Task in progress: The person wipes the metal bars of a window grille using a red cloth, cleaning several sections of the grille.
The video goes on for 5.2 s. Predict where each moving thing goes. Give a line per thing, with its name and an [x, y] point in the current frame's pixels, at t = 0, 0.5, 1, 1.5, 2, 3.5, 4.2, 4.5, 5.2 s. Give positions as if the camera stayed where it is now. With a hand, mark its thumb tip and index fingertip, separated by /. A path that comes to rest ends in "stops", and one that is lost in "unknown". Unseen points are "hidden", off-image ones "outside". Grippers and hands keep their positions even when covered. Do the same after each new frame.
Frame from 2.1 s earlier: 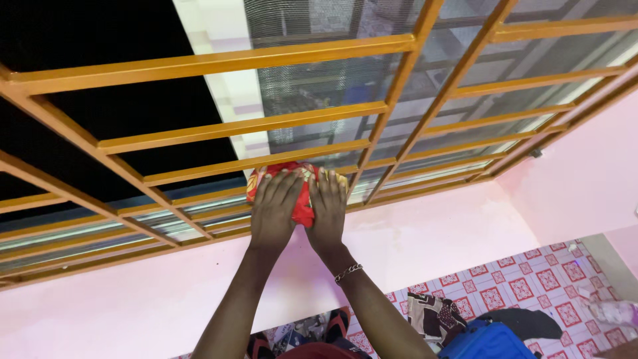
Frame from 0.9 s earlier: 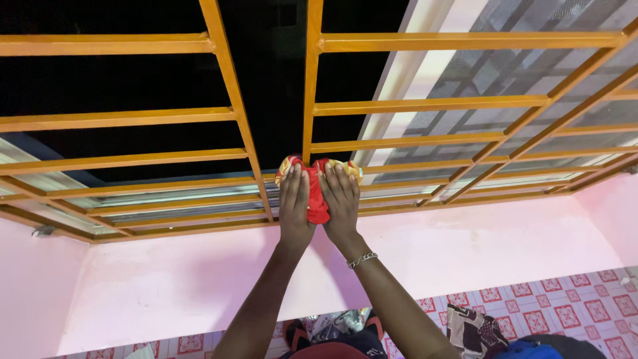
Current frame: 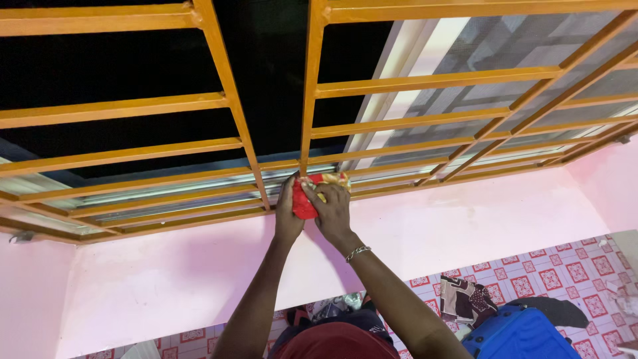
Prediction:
red floral cloth: [312, 194] [323, 185] [414, 154] [354, 162] [430, 128] [368, 142] [441, 153] [372, 169] [463, 292]
left hand: [309, 199]/[296, 176] [315, 197]/[296, 169] [400, 167]/[406, 140] [345, 174]/[349, 145] [416, 142]/[425, 103] [353, 161]/[361, 126] [428, 162]/[439, 137] [365, 184]/[370, 158] [457, 280]/[469, 274]
right hand: [318, 205]/[305, 184] [326, 192]/[320, 176] [427, 161]/[426, 138] [366, 171]/[361, 145] [448, 138]/[443, 106] [384, 154]/[378, 120] [439, 155]/[450, 133] [381, 178]/[379, 152] [496, 310]/[491, 303]

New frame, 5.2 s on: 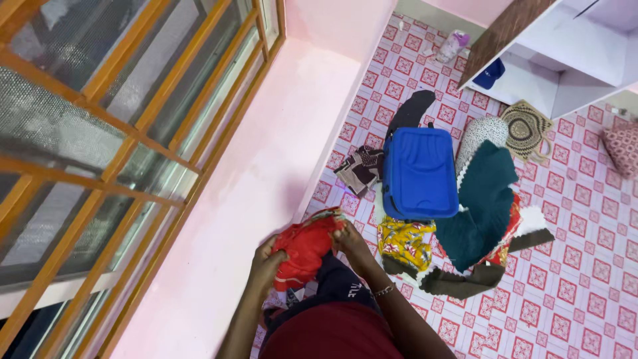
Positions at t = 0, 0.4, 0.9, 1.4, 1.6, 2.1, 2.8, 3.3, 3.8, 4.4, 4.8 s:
red floral cloth: [304, 249] [375, 201] [444, 191] [459, 167] [466, 151] [481, 157] [584, 262] outside outside outside outside
left hand: [286, 256]/[293, 235] [358, 214]/[356, 212] [447, 173]/[450, 174] [458, 153]/[468, 157] [469, 136]/[478, 141] [480, 133]/[489, 143] [601, 249]/[600, 257] outside outside outside outside
right hand: [337, 232]/[336, 220] [387, 180]/[382, 170] [465, 188]/[463, 178] [498, 177]/[492, 169] [479, 160]/[496, 158] [521, 182]/[513, 179] [576, 276]/[581, 275] outside outside outside outside

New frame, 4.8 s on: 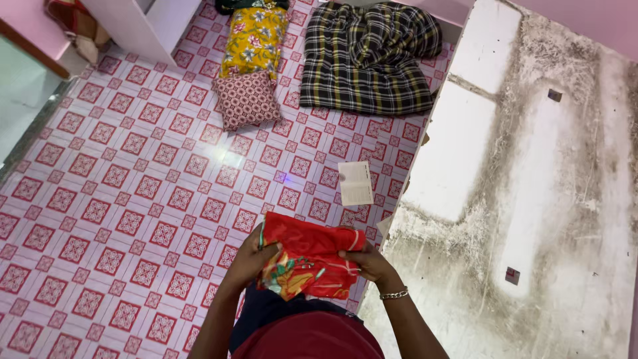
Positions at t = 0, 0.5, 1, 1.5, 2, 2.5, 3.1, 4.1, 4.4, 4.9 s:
red floral cloth: [310, 256] [299, 91] outside outside outside outside outside outside outside outside
left hand: [280, 246]/[281, 222] [255, 69]/[261, 74] outside outside outside outside outside outside outside outside
right hand: [341, 254]/[336, 233] [332, 93]/[329, 82] outside outside outside outside outside outside outside outside

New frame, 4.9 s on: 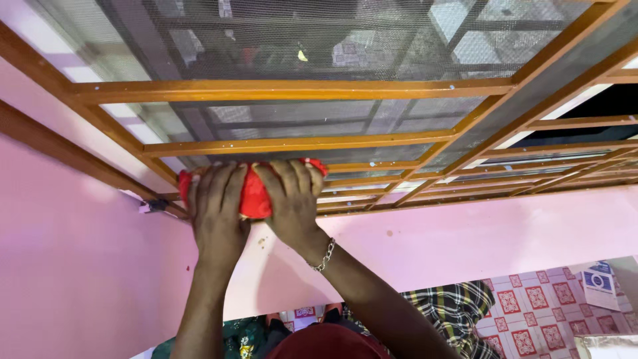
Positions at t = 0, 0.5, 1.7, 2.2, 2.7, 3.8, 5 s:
red floral cloth: [253, 187] [374, 179] [279, 200] [358, 193] [257, 208] [266, 224] [337, 214]
left hand: [250, 209]/[245, 168] [362, 186]/[368, 155] [266, 212]/[273, 179] [350, 205]/[348, 170] [247, 229]/[246, 199] [255, 238]/[259, 217] [322, 227]/[330, 200]
right hand: [265, 194]/[258, 166] [366, 181]/[382, 158] [292, 208]/[283, 179] [356, 208]/[358, 177] [271, 218]/[257, 196] [280, 231]/[259, 217] [350, 228]/[339, 201]

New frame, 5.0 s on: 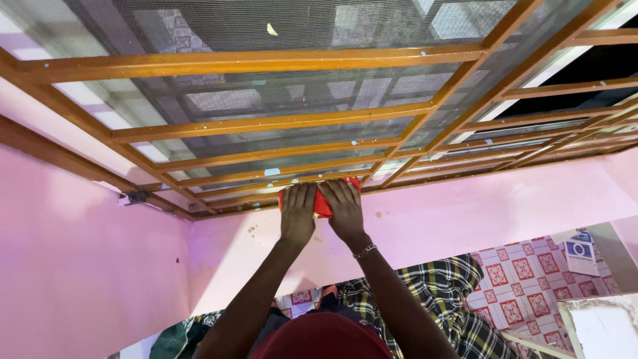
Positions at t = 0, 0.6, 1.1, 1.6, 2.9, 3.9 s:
red floral cloth: [320, 197] [255, 195] [344, 186] [266, 185] [228, 173] [205, 145]
left hand: [306, 212]/[312, 184] [237, 214]/[242, 184] [330, 194]/[345, 174] [240, 203]/[254, 169] [222, 195]/[212, 156] [193, 178]/[186, 124]
right hand: [334, 210]/[321, 185] [271, 201]/[255, 179] [358, 200]/[353, 167] [280, 192]/[270, 163] [247, 188]/[229, 153] [218, 153]/[209, 114]

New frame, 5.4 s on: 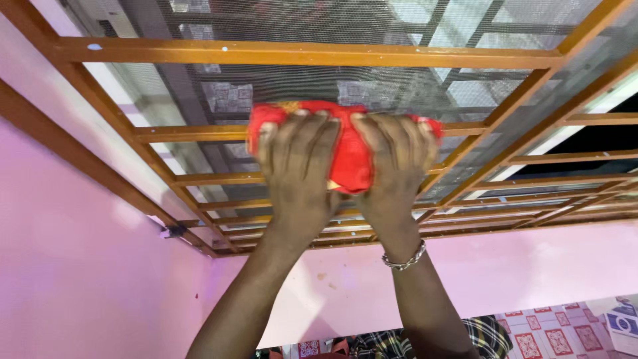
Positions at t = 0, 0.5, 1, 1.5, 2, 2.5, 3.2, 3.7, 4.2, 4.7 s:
red floral cloth: [346, 145] [408, 179] [261, 182] [405, 190] [252, 213] [377, 204] [305, 225] [316, 222] [307, 237] [307, 236]
left hand: [349, 167]/[333, 122] [386, 198]/[405, 164] [246, 215]/[248, 168] [382, 210]/[400, 184] [235, 241]/[239, 204] [364, 212]/[373, 183] [292, 249]/[298, 214] [295, 235]/[309, 204] [298, 257]/[301, 225] [289, 248]/[300, 218]
right hand: [331, 162]/[359, 119] [412, 191]/[415, 163] [285, 200]/[269, 163] [420, 209]/[413, 172] [270, 226]/[242, 206] [384, 225]/[385, 187] [321, 234]/[306, 209] [330, 227]/[318, 202] [321, 245]/[306, 225] [315, 247]/[308, 219]

